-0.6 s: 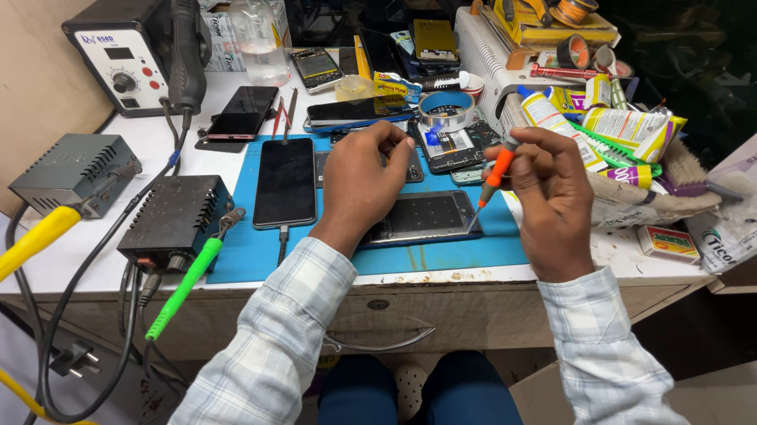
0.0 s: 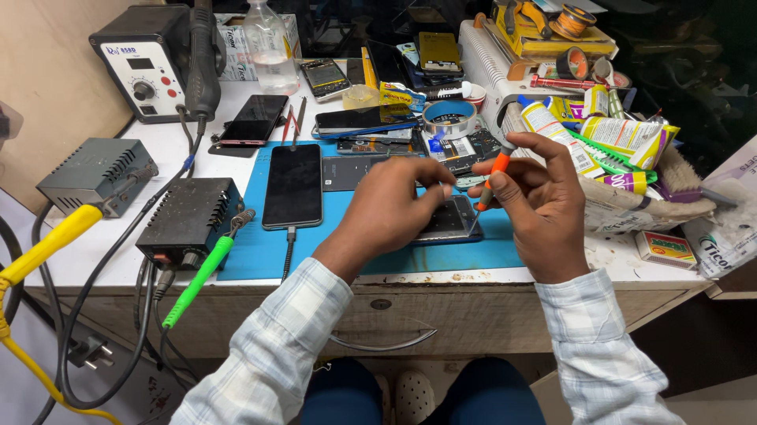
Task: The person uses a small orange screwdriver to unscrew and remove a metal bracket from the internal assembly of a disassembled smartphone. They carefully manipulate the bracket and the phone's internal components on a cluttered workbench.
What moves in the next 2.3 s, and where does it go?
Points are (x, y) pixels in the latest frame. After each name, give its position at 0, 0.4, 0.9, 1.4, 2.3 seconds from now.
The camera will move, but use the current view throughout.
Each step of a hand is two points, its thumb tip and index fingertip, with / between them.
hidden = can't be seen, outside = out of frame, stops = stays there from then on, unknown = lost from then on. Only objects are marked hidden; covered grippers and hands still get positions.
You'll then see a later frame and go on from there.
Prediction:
small orange screwdriver: (491, 187) (510, 176) (522, 169) (500, 183) (466, 204)
disassembled dark blue smartphone: (435, 222) (435, 222) (435, 222) (435, 222) (401, 132)
left hand: (449, 191)/(449, 184) (477, 226)/(470, 220) (391, 141)/(368, 139) (376, 122)/(361, 143) (325, 89)/(357, 115)
right hand: (494, 177)/(510, 140) (524, 162)/(555, 129) (515, 156)/(537, 137) (430, 229)/(429, 184) (425, 100)/(415, 117)

